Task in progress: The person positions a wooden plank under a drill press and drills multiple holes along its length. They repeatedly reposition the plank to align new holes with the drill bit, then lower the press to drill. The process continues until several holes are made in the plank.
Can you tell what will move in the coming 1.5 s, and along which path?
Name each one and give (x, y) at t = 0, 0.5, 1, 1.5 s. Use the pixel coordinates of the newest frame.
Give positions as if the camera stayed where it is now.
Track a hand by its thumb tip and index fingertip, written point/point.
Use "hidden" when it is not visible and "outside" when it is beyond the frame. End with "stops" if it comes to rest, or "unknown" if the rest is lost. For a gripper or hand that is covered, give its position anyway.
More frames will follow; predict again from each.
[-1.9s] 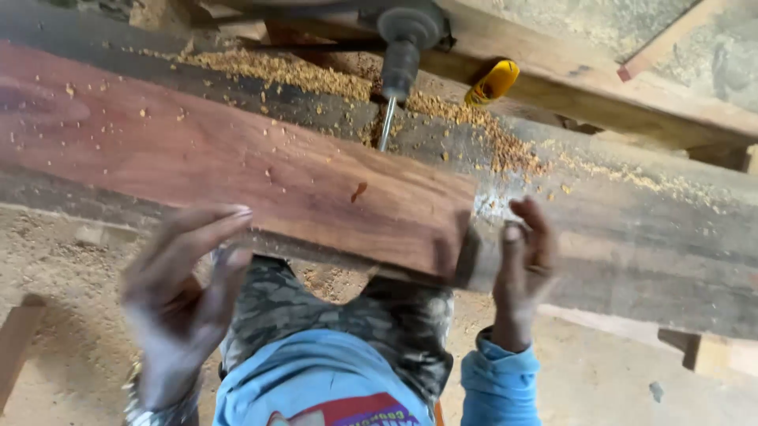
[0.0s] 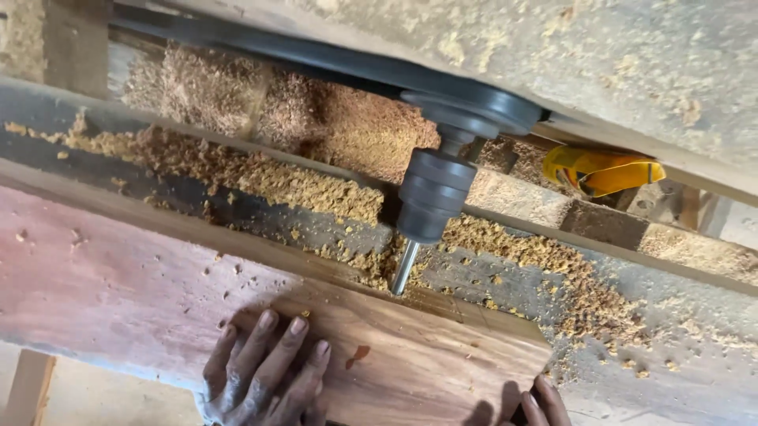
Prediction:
long reddish wooden plank: (249, 310) (256, 319) (260, 318) (266, 320)
left hand: (309, 375)/(323, 342) (315, 369)/(321, 339) (309, 371)/(314, 350) (338, 359)/(310, 286)
right hand: (515, 406)/(529, 391) (475, 334)/(487, 328) (465, 344)/(474, 343) (475, 343)/(479, 341)

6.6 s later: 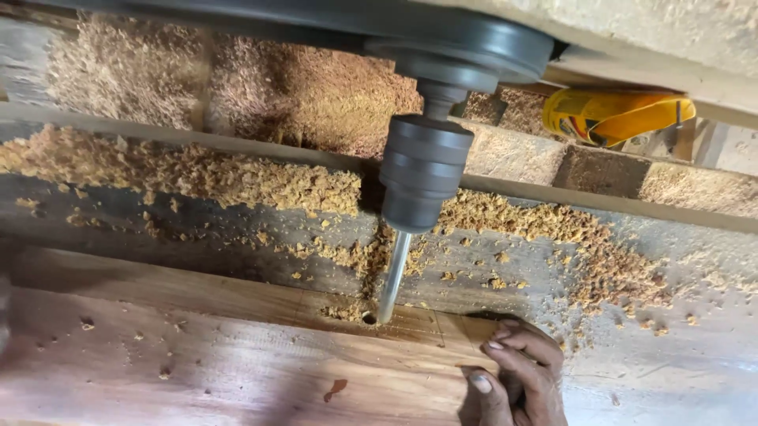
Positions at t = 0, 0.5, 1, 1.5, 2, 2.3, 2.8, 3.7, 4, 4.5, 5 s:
long reddish wooden plank: (243, 355) (226, 362) (213, 365) (214, 360) (231, 360) (233, 365) (226, 363) (234, 346) (233, 345) (239, 338) (236, 333)
right hand: (476, 369)/(493, 351) (474, 373)/(483, 354) (469, 359)/(481, 346) (475, 360)/(484, 350) (475, 357)/(482, 344) (478, 361)/(487, 347) (459, 402)/(514, 398) (491, 377)/(503, 383) (501, 391)/(508, 376) (530, 412)/(513, 372) (525, 406)/(512, 363)

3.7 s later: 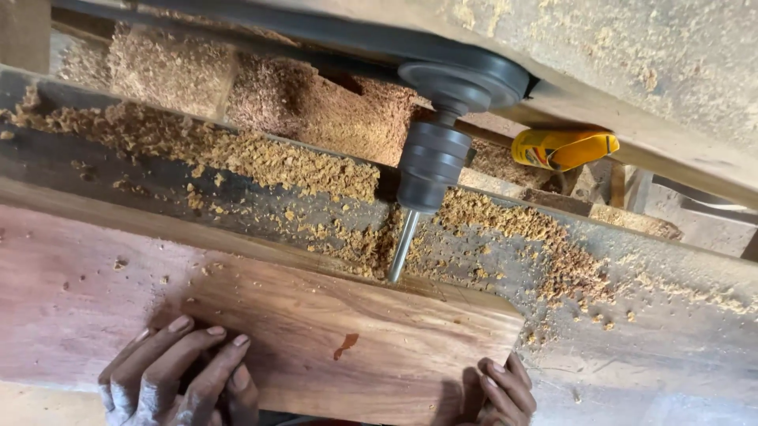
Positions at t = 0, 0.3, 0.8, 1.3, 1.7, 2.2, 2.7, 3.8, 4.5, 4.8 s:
long reddish wooden plank: (251, 324) (252, 323) (255, 318) (252, 313) (252, 311) (246, 306) (244, 306) (249, 301) stops
left hand: (237, 355)/(242, 342) (234, 355)/(238, 342) (235, 350)/(240, 340) (236, 346)/(240, 339) (237, 341)/(244, 333) (233, 339)/(242, 328) (234, 338)/(241, 330) (238, 331)/(245, 324) (241, 326)/(250, 316) (242, 324)/(251, 314)
right hand: (475, 376)/(486, 380) (485, 385)/(490, 374) (510, 405)/(494, 373) (505, 401)/(492, 366) (503, 397)/(493, 363) (503, 387)/(492, 359) (504, 389)/(494, 359) (525, 381)/(507, 353) (537, 379)/(515, 352) (544, 376)/(521, 349)

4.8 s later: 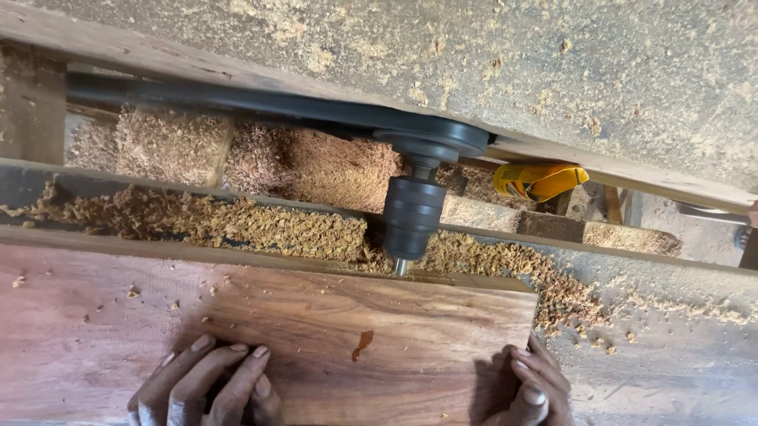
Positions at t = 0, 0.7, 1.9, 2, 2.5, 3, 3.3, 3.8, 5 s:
long reddish wooden plank: (261, 337) (262, 333) (205, 379) (196, 393) (180, 388) (231, 365) (244, 366) (256, 366) (267, 343)
left hand: (254, 362)/(261, 351) (260, 357)/(265, 345) (269, 373)/(258, 343) (282, 381)/(264, 343) (296, 395)/(273, 342) (315, 397)/(284, 338) outside/(285, 349) outside/(343, 370) (276, 319)/(247, 273)
right hand: (546, 392)/(523, 369) (555, 375)/(524, 357) (526, 347)/(547, 321) (502, 329)/(520, 303) (475, 324)/(494, 313) (475, 331)/(492, 319) (469, 347)/(486, 342) (469, 356)/(480, 342) (480, 352)/(474, 345)

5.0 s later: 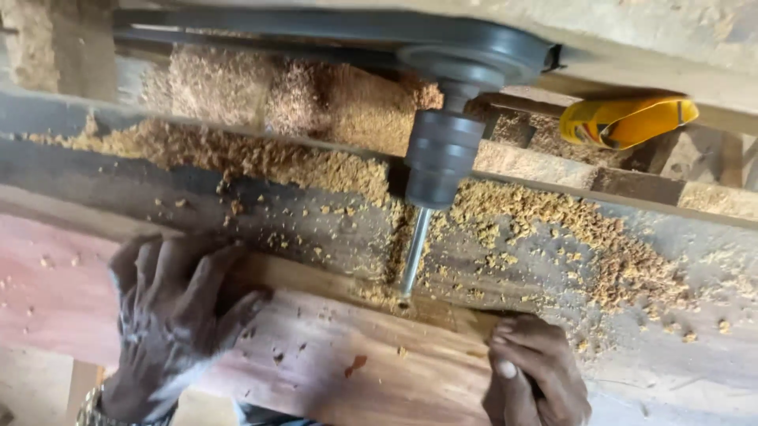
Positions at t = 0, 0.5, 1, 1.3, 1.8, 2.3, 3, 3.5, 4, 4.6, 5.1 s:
long reddish wooden plank: (249, 317) (256, 312) (187, 301) (111, 312) outside (93, 335) (251, 336) (248, 331) (242, 326) (239, 325) (235, 323)
left hand: (266, 289)/(233, 238) (268, 287)/(239, 242) (287, 299)/(268, 261) (275, 397)/(294, 337) (257, 390)/(271, 356) (274, 413)/(300, 359) (277, 396)/(298, 352) (270, 389)/(298, 353) (276, 387)/(299, 346) (280, 383)/(299, 339) (283, 388)/(298, 336)
right hand: (504, 345)/(497, 336) (493, 337)/(495, 334) (501, 324)/(496, 316) (493, 318)/(487, 303) unknown

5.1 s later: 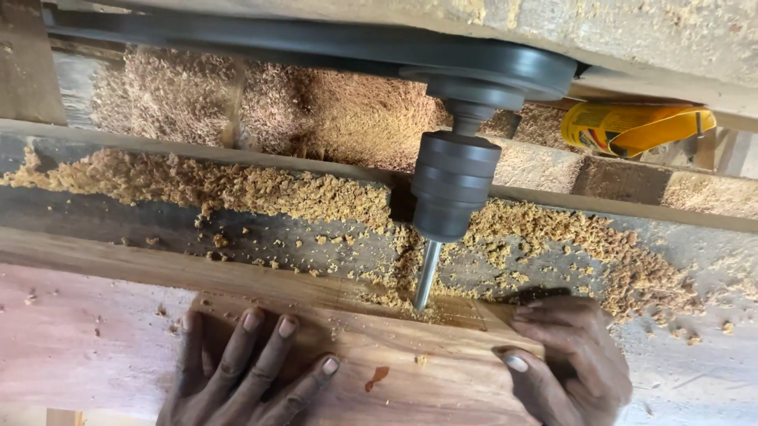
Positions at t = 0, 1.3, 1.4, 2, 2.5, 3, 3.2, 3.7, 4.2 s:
long reddish wooden plank: (261, 348) (288, 329) (286, 329) (268, 362) (260, 373) (265, 375) (270, 375) (266, 369) (243, 365)
left hand: (314, 407)/(326, 354) (312, 378)/(329, 321) (311, 381)/(328, 322) outside/(318, 333) (308, 423)/(323, 362) (305, 414)/(329, 376) (308, 413)/(330, 378) (307, 409)/(328, 370) (310, 412)/(326, 368)

